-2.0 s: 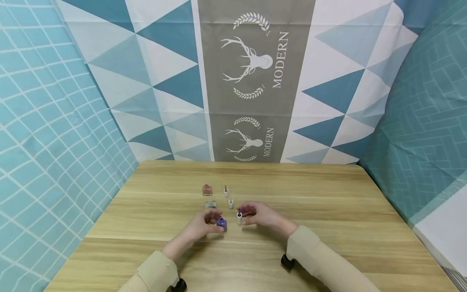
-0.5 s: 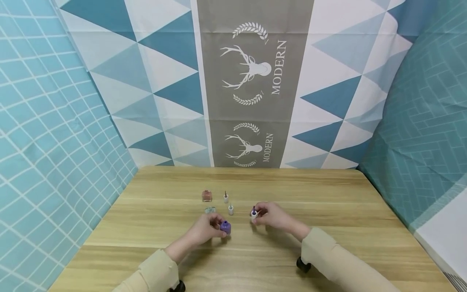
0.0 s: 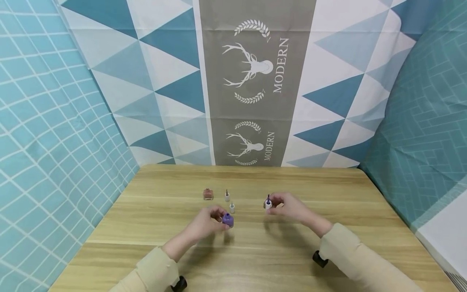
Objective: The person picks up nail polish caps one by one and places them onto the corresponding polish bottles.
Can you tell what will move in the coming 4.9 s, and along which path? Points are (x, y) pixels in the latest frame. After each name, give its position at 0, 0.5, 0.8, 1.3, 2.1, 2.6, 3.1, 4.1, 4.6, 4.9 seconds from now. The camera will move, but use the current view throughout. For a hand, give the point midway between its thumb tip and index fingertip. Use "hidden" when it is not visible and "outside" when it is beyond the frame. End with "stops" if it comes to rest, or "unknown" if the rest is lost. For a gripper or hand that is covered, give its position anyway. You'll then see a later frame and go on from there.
purple nail polish bottle: (228, 220) (229, 212) (231, 207) (238, 206) (252, 211) (256, 215) (258, 217) (260, 220) stops
white cap with purple brush: (269, 204) (281, 191) (288, 184) (294, 178) (291, 189) (288, 198) (284, 201) (282, 201) stops
left hand: (224, 225) (225, 217) (227, 212) (235, 209) (250, 215) (254, 219) (256, 221) (258, 223) stops
right hand: (263, 211) (273, 197) (281, 190) (290, 184) (290, 194) (287, 202) (281, 204) (278, 205) (275, 205) (275, 207)

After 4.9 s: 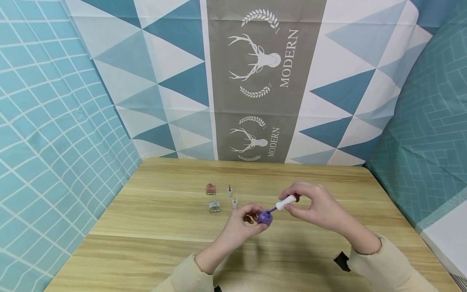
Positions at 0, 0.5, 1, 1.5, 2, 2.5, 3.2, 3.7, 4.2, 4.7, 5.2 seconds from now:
purple nail polish bottle: (265, 218) (267, 219) (268, 219) (270, 218) (270, 214) (269, 210) stops
white cap with purple brush: (285, 202) (283, 204) (279, 205) (276, 203) (274, 200) (273, 197) stops
left hand: (263, 222) (265, 223) (267, 222) (268, 220) (268, 216) (266, 213) stops
right hand: (280, 206) (277, 208) (274, 208) (272, 204) (269, 202) (268, 199) (265, 195) (265, 189) (266, 192) stops

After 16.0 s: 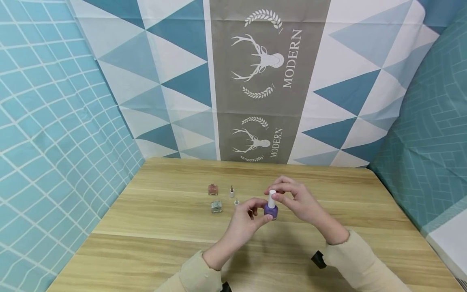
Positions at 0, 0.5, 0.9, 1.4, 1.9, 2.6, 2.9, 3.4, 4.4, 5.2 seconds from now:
purple nail polish bottle: (271, 211) (271, 207) (283, 194) (300, 182) (304, 183) (305, 187) (305, 188) (304, 188) hidden (305, 189)
white cap with purple brush: (271, 199) (273, 194) (286, 182) (304, 169) (308, 174) (308, 178) (308, 180) (308, 180) hidden (308, 181)
left hand: (269, 212) (268, 208) (247, 195) (221, 195) (213, 202) (210, 208) stops
right hand: (266, 196) (270, 192) (283, 179) (302, 168) (306, 172) (307, 177) (307, 178) (307, 179) (285, 174) (260, 183)

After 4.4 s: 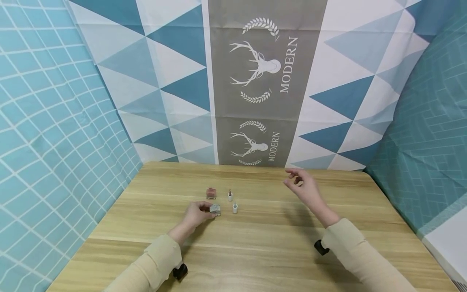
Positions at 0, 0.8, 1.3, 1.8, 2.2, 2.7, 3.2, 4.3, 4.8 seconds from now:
pale green nail polish bottle: (215, 210) (215, 211) (215, 210) (215, 210) (215, 210) (215, 210) (215, 211) (220, 206) (225, 202)
white cap with pale green brush: (235, 208) (235, 208) (235, 208) (235, 208) (235, 208) (234, 208) (234, 208) (260, 196) (270, 190)
left hand: (209, 214) (208, 214) (208, 214) (208, 215) (208, 214) (208, 214) (209, 215) (214, 208) (219, 204)
right hand: (283, 177) (258, 186) (244, 197) (237, 205) (233, 209) (231, 210) (230, 212) (256, 199) (266, 194)

